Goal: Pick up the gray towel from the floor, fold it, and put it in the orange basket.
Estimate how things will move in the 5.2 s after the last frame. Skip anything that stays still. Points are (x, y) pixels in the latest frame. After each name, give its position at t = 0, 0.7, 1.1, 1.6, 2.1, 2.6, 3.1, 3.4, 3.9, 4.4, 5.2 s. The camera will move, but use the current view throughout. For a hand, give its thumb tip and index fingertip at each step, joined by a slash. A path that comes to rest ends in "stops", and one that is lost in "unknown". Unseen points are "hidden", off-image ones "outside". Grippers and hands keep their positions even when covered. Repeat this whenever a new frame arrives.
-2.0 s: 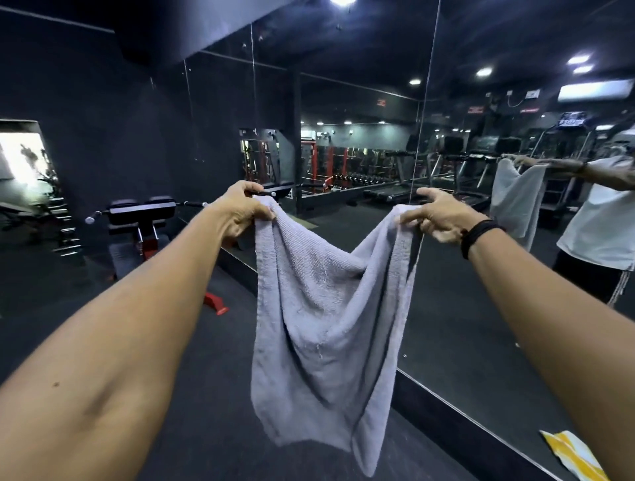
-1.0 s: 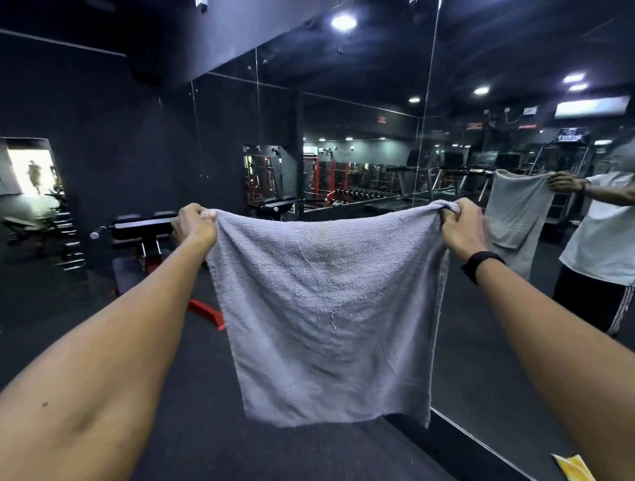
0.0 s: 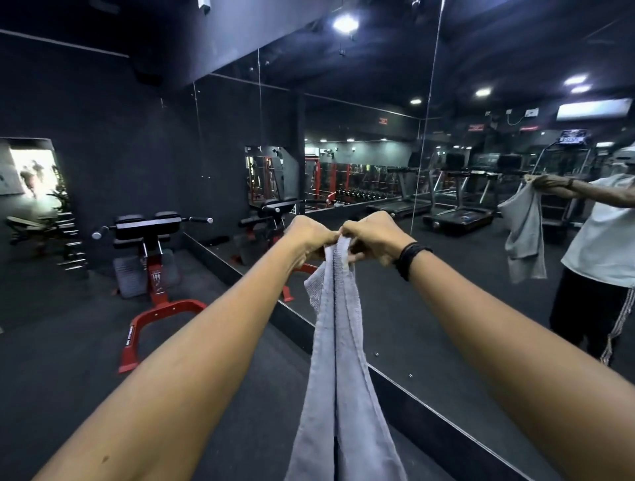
gray towel: (339, 372) (335, 330) (308, 327) (324, 317) (326, 313) (364, 303) (358, 309) (332, 321) (338, 320) (343, 302) (344, 305)
left hand: (344, 235)/(336, 242) (331, 226)/(339, 223) (292, 208)/(300, 204) (259, 208)/(259, 208) (265, 185)/(262, 187) (302, 243)/(303, 238) (334, 248)/(341, 256) (325, 250)/(321, 258) (305, 272)/(304, 249) (300, 240)/(290, 248) (303, 277)/(297, 289)
right hand: (342, 236)/(344, 241) (346, 250)/(358, 248) (348, 278)/(360, 268) (370, 208)/(379, 191) (359, 256)/(365, 258) (369, 217)/(368, 214) (407, 203)/(399, 209) (395, 244)/(407, 240) (390, 273)/(388, 230) (384, 227)/(386, 233) (379, 245)/(383, 245)

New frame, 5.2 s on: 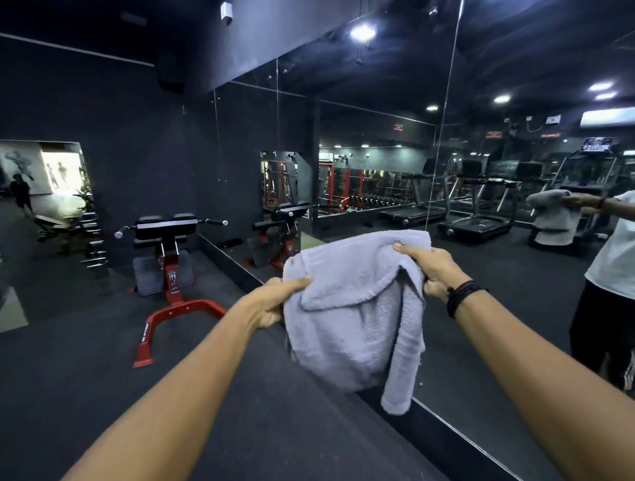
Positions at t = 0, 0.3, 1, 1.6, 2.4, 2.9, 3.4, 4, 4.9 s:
gray towel: (355, 307) (345, 346) (354, 320) (339, 312) (380, 307) (415, 321) outside hidden hidden
left hand: (315, 278)/(309, 290) (302, 264)/(298, 272) (315, 297)/(314, 288) (292, 286)/(288, 291) (291, 262)/(282, 264) (338, 249)/(333, 263) outside/(624, 395) unknown
right hand: (391, 250)/(395, 249) (385, 273)/(386, 276) (390, 280)/(385, 262) (391, 273)/(398, 281) (369, 262)/(395, 252) (425, 265)/(453, 265) outside unknown

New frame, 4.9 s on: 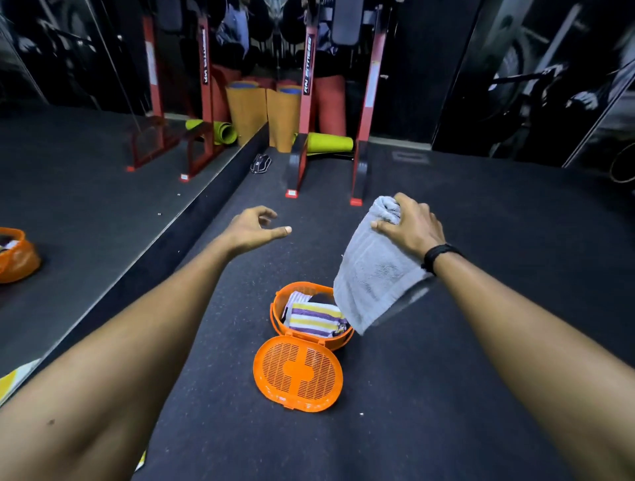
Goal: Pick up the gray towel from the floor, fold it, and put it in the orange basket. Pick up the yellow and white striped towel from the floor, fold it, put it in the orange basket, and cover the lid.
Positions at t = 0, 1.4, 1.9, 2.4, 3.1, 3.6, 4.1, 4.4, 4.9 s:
gray towel: (377, 270) (328, 208) (315, 259) (308, 303) (314, 317) (312, 307) (300, 307) stops
left hand: (291, 230)/(278, 219) (294, 194)/(276, 197) (289, 241)/(273, 247) (303, 278)/(291, 281) (316, 304)/(296, 297) (308, 292)/(288, 283) (275, 197)/(239, 208) (271, 147)/(227, 158) (302, 161)/(249, 186)
right hand: (373, 221)/(396, 217) (319, 181)/(325, 173) (307, 231)/(309, 225) (324, 291)/(325, 286) (327, 314)/(311, 299) (320, 294)/(306, 284) (276, 193)/(265, 187) (266, 141)/(250, 135) (267, 150)/(235, 142)

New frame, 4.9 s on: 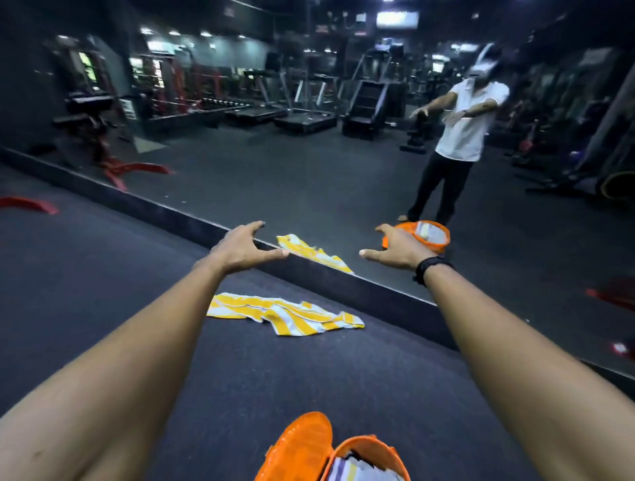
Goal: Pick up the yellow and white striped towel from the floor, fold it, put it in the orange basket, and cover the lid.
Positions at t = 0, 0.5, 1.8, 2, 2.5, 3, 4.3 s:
yellow and white striped towel: (283, 314) (283, 314) (283, 314) (283, 314) (283, 314) (283, 314) (254, 250)
left hand: (290, 251)/(264, 221) (0, 244)/outside (138, 209)/(139, 201) (166, 211)/(168, 205) (209, 234)/(213, 230) (227, 284)/(230, 281) (219, 222)/(222, 219)
right hand: (358, 253)/(377, 234) (137, 238)/(168, 213) (206, 218)/(226, 212) (218, 220)/(237, 216) (237, 244)/(251, 242) (255, 297)/(264, 296) (255, 206)/(255, 209)

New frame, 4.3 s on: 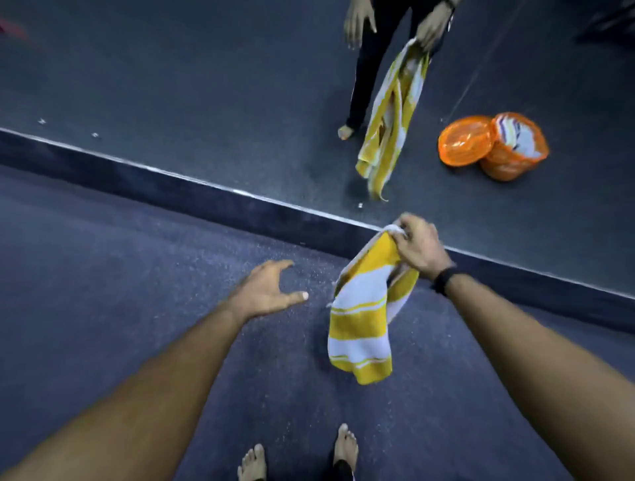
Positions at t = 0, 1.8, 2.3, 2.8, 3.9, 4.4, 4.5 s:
yellow and white striped towel: (365, 303) hidden (345, 282) (369, 311) (314, 323) (427, 268) (419, 263)

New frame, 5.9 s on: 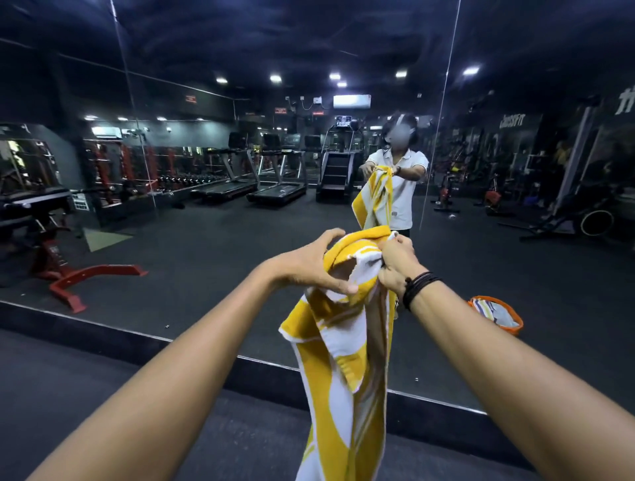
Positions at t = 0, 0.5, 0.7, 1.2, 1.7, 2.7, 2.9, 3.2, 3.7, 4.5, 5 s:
yellow and white striped towel: (345, 347) (341, 342) (344, 327) (344, 337) (359, 347) (347, 380) (354, 373) (351, 355) (335, 334) (331, 365) (356, 367)
left hand: (357, 286)/(348, 241) (353, 248)/(346, 237) (352, 240)/(351, 227) (353, 242)/(362, 239) (316, 267)/(301, 282) (338, 268)/(339, 268) (341, 244)/(337, 253) (342, 194)/(340, 214) (297, 156)/(308, 172) (324, 279)/(320, 282) (342, 264)/(349, 269)
right hand: (379, 249)/(378, 240) (343, 227)/(348, 235) (351, 238)/(364, 238) (346, 234)/(363, 227) (379, 229)/(395, 231) (361, 259)/(370, 273) (356, 299)/(367, 290) (356, 319)/(356, 296) (385, 351)/(387, 354) (349, 259)/(358, 256) (363, 254)/(368, 247)

